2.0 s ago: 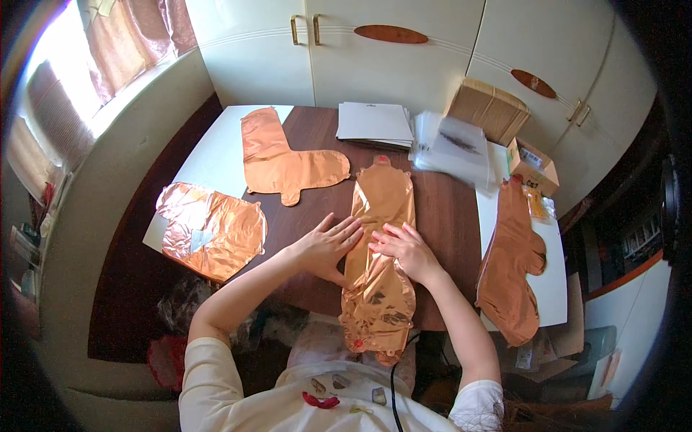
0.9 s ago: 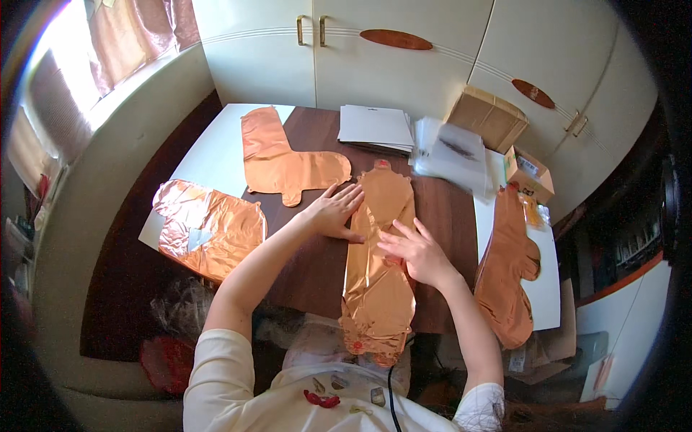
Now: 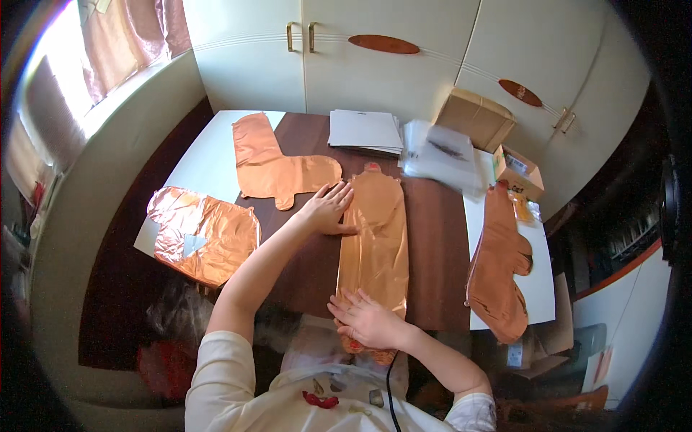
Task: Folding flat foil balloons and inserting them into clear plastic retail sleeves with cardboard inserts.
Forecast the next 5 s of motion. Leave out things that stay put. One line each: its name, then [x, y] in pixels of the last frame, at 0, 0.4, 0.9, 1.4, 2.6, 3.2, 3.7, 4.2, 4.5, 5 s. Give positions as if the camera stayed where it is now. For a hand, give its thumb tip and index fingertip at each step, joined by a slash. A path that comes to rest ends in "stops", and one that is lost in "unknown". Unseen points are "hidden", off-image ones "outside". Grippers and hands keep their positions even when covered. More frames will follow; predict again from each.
long rose-gold foil balloon bundle: [374, 262] [372, 262] [371, 260] [371, 261] [370, 279] [370, 279] [370, 282] [365, 311] [367, 313] [376, 252]
white cardboard insert: [364, 129] [364, 129] [364, 129] [364, 129] [369, 234] [371, 235] [369, 236] [366, 259] [366, 260] [332, 247]
left hand: [357, 231]/[351, 189] [349, 194]/[347, 172] [332, 160]/[334, 144] [335, 150]/[335, 149] [321, 266]/[335, 257] [336, 292]/[342, 259] [333, 314]/[344, 263] [325, 318]/[344, 295] [329, 312]/[343, 295] [338, 293]/[332, 291]
right hand: [340, 329]/[332, 304] [398, 229]/[398, 211] [393, 198]/[397, 185] [392, 198]/[396, 185] [407, 250]/[404, 239] [408, 276]/[397, 268] [405, 294]/[396, 272] [399, 328]/[392, 299] [400, 316]/[394, 299] [395, 295]/[406, 286]

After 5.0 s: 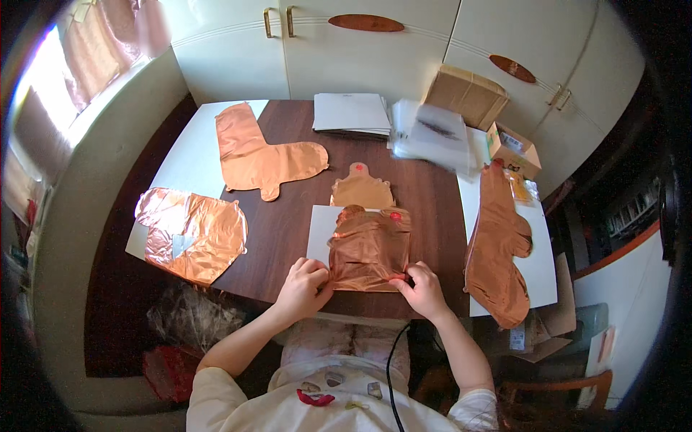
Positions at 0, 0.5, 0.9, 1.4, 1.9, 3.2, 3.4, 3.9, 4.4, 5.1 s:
white cardboard insert: [321, 238] [320, 238] [319, 238] [316, 250] [313, 257] stops
left hand: [331, 285]/[325, 283] [330, 280]/[327, 273] [331, 279]/[327, 271] [325, 291]/[323, 286] [368, 334]/[370, 291] [369, 342]/[375, 296] stops
right hand: [390, 283]/[402, 273] [385, 280]/[397, 257] [383, 275]/[398, 232] [385, 281]/[396, 254] [385, 282]/[395, 259] [384, 293]/[391, 264] [376, 300]/[373, 279] [378, 291]/[381, 263] [387, 250]/[387, 230] [386, 235]/[398, 233]

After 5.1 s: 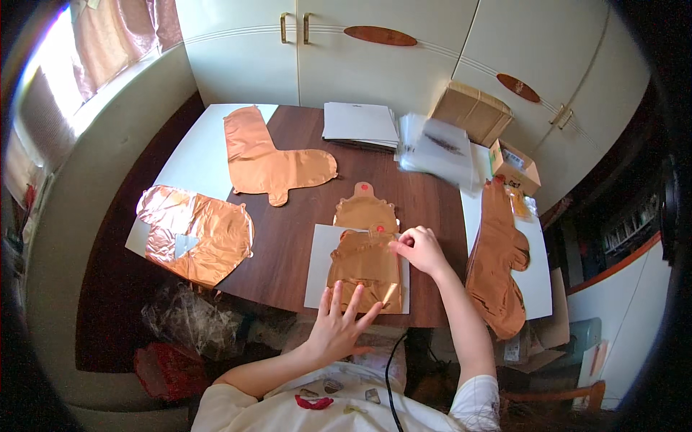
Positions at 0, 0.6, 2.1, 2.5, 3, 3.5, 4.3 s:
white cardboard insert: [319, 264] [319, 264] [319, 264] [320, 264] [408, 253] [414, 207] [413, 273]
right hand: [391, 245]/[402, 243] [389, 246]/[395, 243] [390, 253]/[398, 229] [397, 245]/[403, 230] [411, 219]/[411, 213] [478, 204]/[479, 196] [400, 269]/[400, 248]

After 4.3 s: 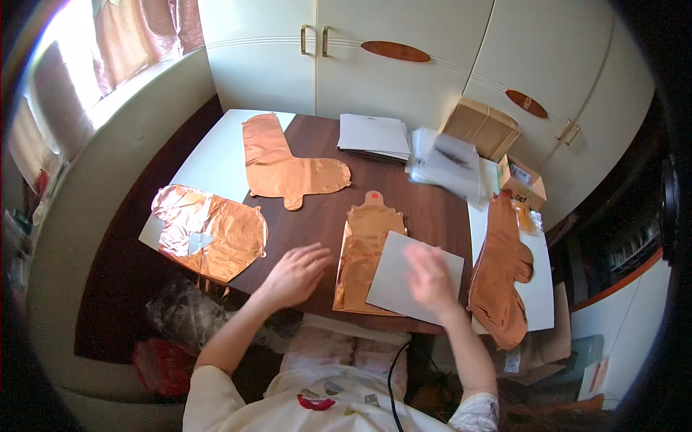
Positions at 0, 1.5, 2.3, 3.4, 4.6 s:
long rose-gold foil balloon bundle: [365, 255] [367, 252] [367, 252] [367, 254] [377, 238]
white cardboard insert: [411, 281] [411, 281] [411, 281] [419, 274] [370, 299]
left hand: [323, 277]/[331, 259] [314, 323]/[344, 302] [314, 316]/[338, 283] [357, 349]/[364, 315] [341, 327]/[354, 304]
right hand: [407, 276]/[408, 256] [363, 302]/[360, 274] [362, 302]/[360, 274] [393, 332]/[409, 284] [355, 352]/[354, 328]

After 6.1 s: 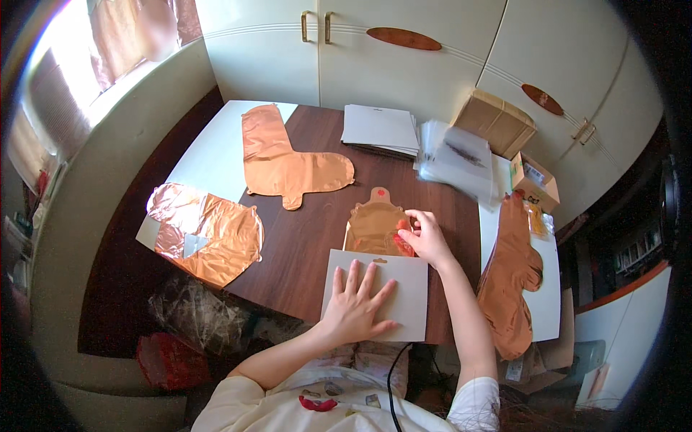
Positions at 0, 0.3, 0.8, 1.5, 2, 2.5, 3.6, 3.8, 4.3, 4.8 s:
long rose-gold foil balloon bundle: [377, 230] [377, 229] [381, 227] [383, 227] [374, 251] [373, 287] [380, 290] [379, 286] [376, 286] [369, 284]
white cardboard insert: [376, 296] [375, 295] [375, 296] [375, 297] [373, 298] [388, 322] [343, 319] stops
left hand: [394, 322]/[393, 280] [394, 321]/[392, 280] [392, 323]/[391, 282] [391, 324]/[391, 282] [390, 326]/[391, 285] [374, 321]/[377, 287] [375, 302]/[381, 259] [374, 299]/[381, 256] [373, 300]/[381, 254] [356, 292]/[359, 246]
right hand: [398, 234]/[404, 211] [395, 238]/[405, 212] [400, 249]/[401, 243] [394, 255]/[395, 242] [393, 267]/[396, 257] [393, 282]/[393, 276] [376, 351]/[384, 304] [379, 345]/[386, 302] [383, 279]/[396, 254] [381, 281]/[394, 252]

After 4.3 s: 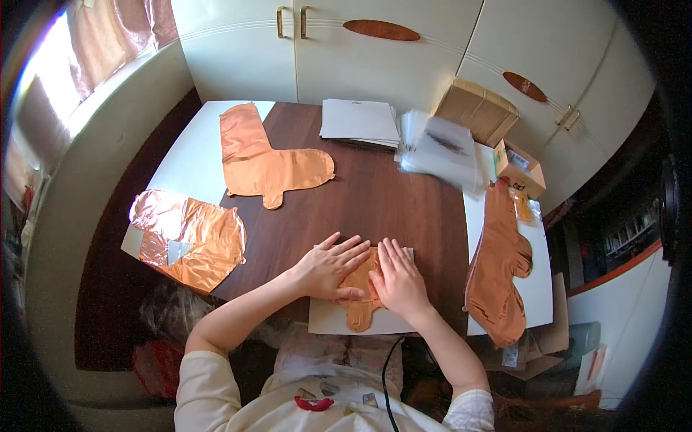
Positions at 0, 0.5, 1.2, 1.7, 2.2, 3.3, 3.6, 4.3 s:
left hand: [362, 295]/[367, 248] [344, 288]/[345, 241] [371, 273]/[384, 239] [373, 275]/[387, 248] [374, 269]/[386, 247] [372, 281]/[388, 247] [365, 291]/[383, 242] [364, 299]/[378, 237]
right hand: [371, 274]/[383, 247] [369, 275]/[381, 245] [363, 281]/[380, 250] [362, 312]/[369, 280] [373, 285]/[375, 283] [368, 312]/[368, 299] [358, 333]/[368, 302] [370, 303]/[379, 251]

